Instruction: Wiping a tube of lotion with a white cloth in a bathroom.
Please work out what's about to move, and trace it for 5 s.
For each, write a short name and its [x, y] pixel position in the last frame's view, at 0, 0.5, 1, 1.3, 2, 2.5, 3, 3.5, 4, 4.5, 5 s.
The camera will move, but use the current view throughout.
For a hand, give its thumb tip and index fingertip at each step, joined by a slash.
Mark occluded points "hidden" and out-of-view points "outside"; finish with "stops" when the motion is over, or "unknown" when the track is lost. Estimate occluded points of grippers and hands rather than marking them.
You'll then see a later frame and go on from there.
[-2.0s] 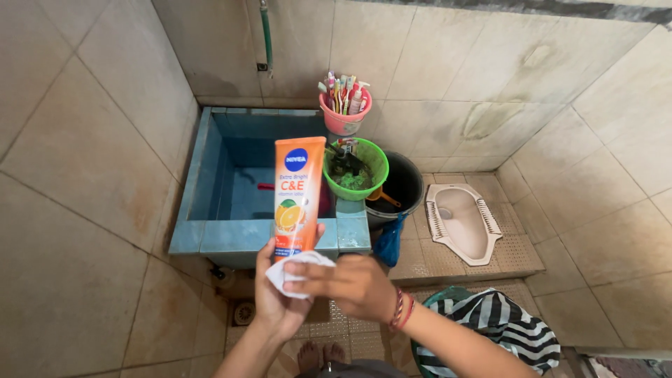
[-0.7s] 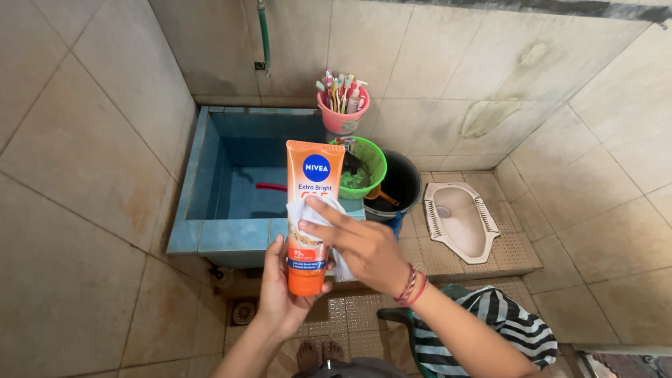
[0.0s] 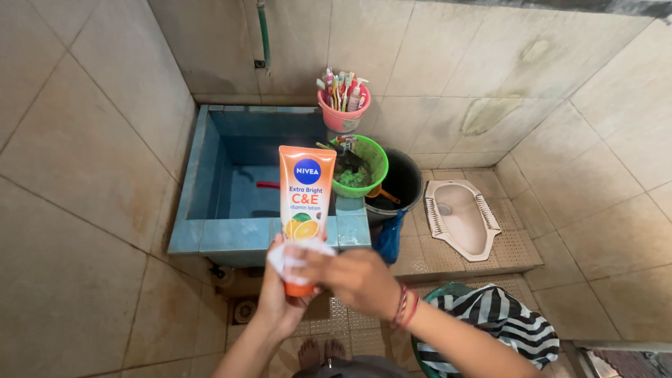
orange Nivea lotion tube: [303, 218] [298, 219] [300, 220] [304, 221] [309, 223] [317, 224] [321, 228] stops
white cloth: [296, 257] [298, 257] [320, 235] [328, 221] [304, 230] [301, 224] [311, 197] [315, 200] [322, 191] [321, 176] [327, 171]
left hand: [274, 240]/[308, 241] [269, 239]/[310, 239] [271, 238]/[306, 243] [276, 237]/[312, 241] [281, 243]/[315, 247] [285, 243]/[316, 249] [290, 241]/[318, 248] [291, 241]/[320, 248] [289, 242]/[327, 252] [301, 247]/[324, 246] [300, 246]/[324, 246]
right hand: [333, 276]/[292, 270] [336, 269]/[300, 269] [340, 254]/[302, 243] [346, 235]/[312, 223] [340, 246]/[295, 237] [337, 242]/[291, 230] [342, 221]/[300, 204] [350, 227]/[304, 209] [352, 216]/[312, 200] [353, 206]/[312, 182] [351, 204]/[318, 175]

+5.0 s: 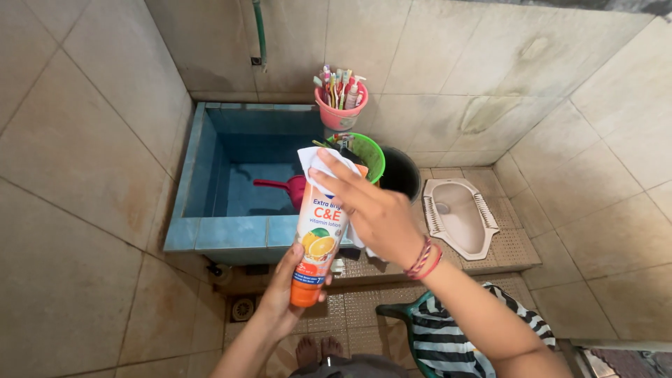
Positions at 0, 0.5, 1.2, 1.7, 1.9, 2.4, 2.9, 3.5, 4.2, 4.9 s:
orange Nivea lotion tube: [322, 229] [318, 228] [313, 225] [308, 223] [307, 223] [304, 222] [302, 222] [303, 223] [309, 228] [318, 228]
white cloth: [323, 168] [317, 182] [297, 250] [299, 248] [318, 216] [325, 213] [317, 221] [334, 197] [336, 195] [341, 187]
left hand: [297, 243]/[322, 244] [287, 240]/[323, 249] [286, 245]/[314, 245] [280, 244]/[313, 244] [276, 238]/[315, 242] [272, 236]/[312, 239] [270, 236]/[314, 238] [273, 237]/[316, 237] [279, 238]/[320, 244] [286, 238]/[326, 245]
right hand: [348, 201]/[314, 172] [354, 215]/[307, 190] [336, 264]/[287, 260] [331, 264]/[291, 256] [343, 234]/[304, 221] [343, 226]/[305, 213] [341, 236]/[304, 226] [352, 213]/[316, 198] [355, 213]/[321, 198] [365, 206]/[329, 190]

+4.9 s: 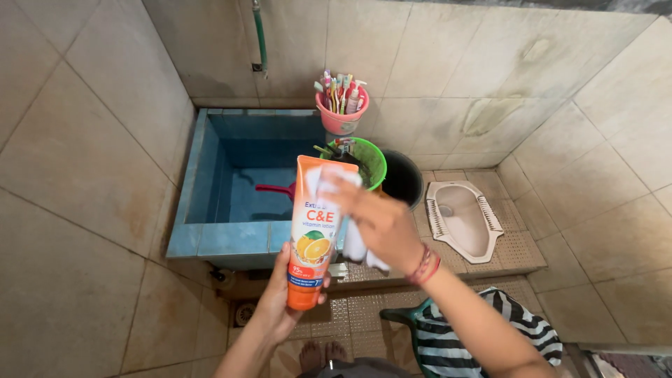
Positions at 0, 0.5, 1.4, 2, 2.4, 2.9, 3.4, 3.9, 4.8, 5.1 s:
white cloth: [337, 192] [329, 191] [316, 192] [342, 175] [329, 204] [323, 220] [328, 237] [317, 248] [323, 212] [328, 188]
right hand: [362, 211]/[325, 195] [354, 216]/[318, 199] [350, 222]/[306, 198] [361, 202]/[328, 174] [357, 229]/[322, 206] [350, 237]/[311, 222] [350, 253]/[309, 240] [344, 260]/[305, 250] [349, 237]/[311, 215] [352, 216]/[319, 195]

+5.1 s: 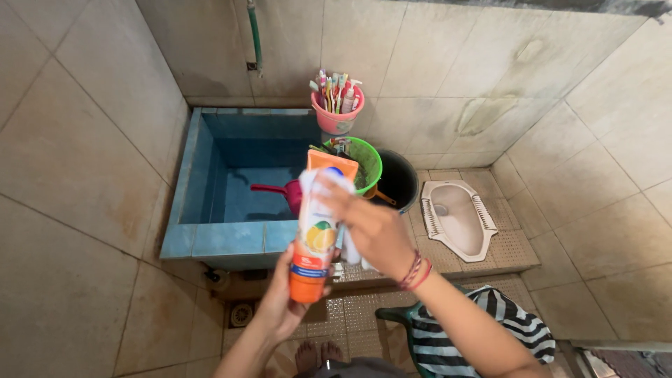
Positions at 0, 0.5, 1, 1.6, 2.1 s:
white cloth: [327, 189] [326, 194] [323, 193] [342, 188] [345, 190]
left hand: [289, 244]/[321, 242] [287, 245]/[321, 245] [295, 248]/[320, 250] [299, 247]/[307, 231] [308, 254]/[301, 228]
right hand: [351, 217]/[318, 196] [352, 222]/[316, 199] [355, 214]/[314, 200] [369, 209]/[331, 189] [367, 210]/[335, 190]

